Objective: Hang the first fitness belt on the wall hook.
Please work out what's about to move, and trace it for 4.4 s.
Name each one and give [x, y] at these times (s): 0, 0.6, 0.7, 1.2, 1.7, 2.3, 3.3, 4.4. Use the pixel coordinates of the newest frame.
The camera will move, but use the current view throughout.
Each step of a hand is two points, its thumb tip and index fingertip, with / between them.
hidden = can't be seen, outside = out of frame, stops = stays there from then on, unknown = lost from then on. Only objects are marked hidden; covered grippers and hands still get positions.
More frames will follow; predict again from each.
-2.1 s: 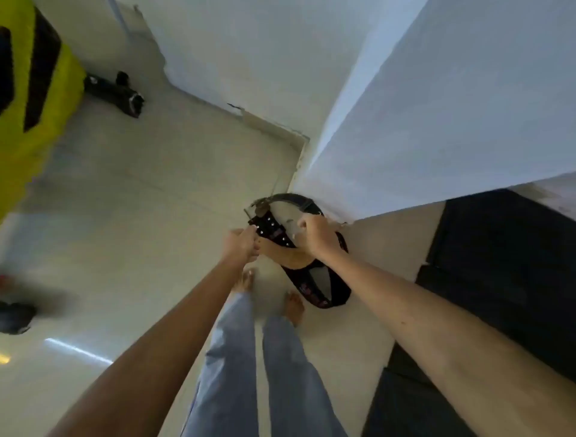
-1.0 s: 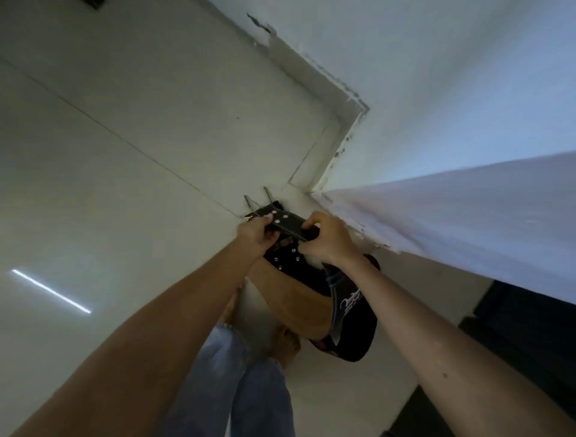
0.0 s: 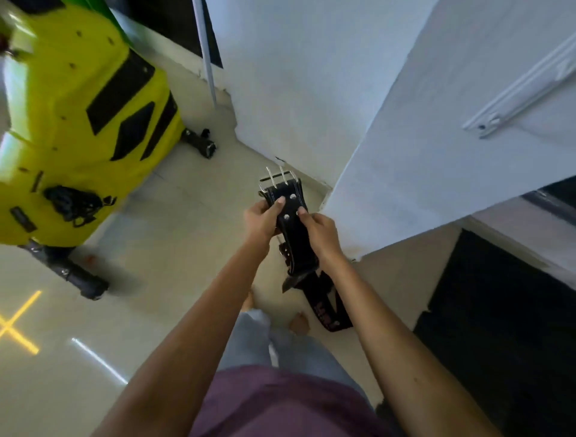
black Rishi Fitness belt with tan lining: [297, 243] [250, 220] [239, 217] [230, 222] [268, 226] [270, 229] [312, 228] outside
left hand: [282, 202]/[283, 206] [252, 59]/[258, 87] [243, 67]/[247, 95] [235, 61]/[242, 85] [276, 166]/[273, 164] [253, 96]/[253, 88] [399, 16]/outside unknown
right hand: [299, 207]/[295, 227] [248, 218]/[255, 204] [240, 228]/[249, 217] [247, 140]/[254, 127] [292, 117]/[291, 132] [288, 132]/[281, 137] [440, 4]/outside unknown

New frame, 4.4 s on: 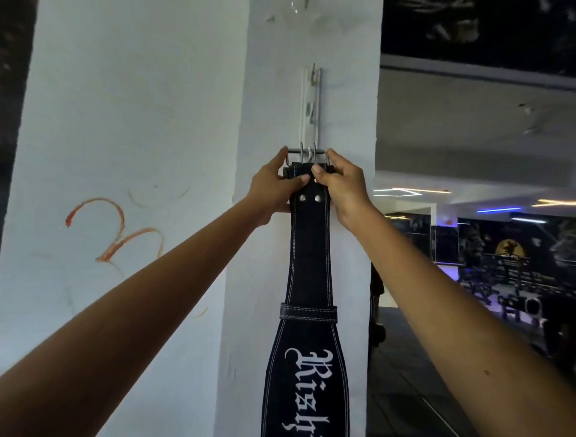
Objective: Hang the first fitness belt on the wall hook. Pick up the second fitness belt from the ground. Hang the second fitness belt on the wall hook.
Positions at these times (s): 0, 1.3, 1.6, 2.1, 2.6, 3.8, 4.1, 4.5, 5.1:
black Rishi Fitness belt with tan lining: [308, 347] outside stops
left hand: [309, 178]/[285, 148] outside outside outside outside outside outside outside outside
right hand: [310, 167]/[327, 152] outside outside outside outside outside outside outside outside

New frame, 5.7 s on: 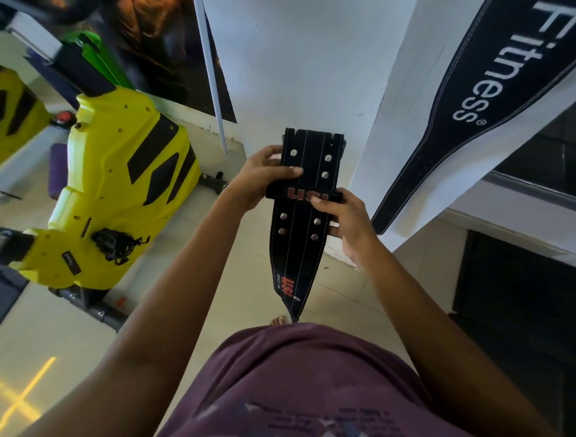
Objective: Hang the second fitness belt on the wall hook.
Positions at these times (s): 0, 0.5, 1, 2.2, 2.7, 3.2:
black USI belt with red logo: [297, 248] [313, 242] [322, 252] [504, 55] outside outside
left hand: [299, 171]/[293, 159] [305, 177]/[302, 172] [317, 250]/[318, 235] unknown
right hand: [313, 200]/[314, 193] [325, 207]/[327, 199] [338, 208]/[342, 199] unknown

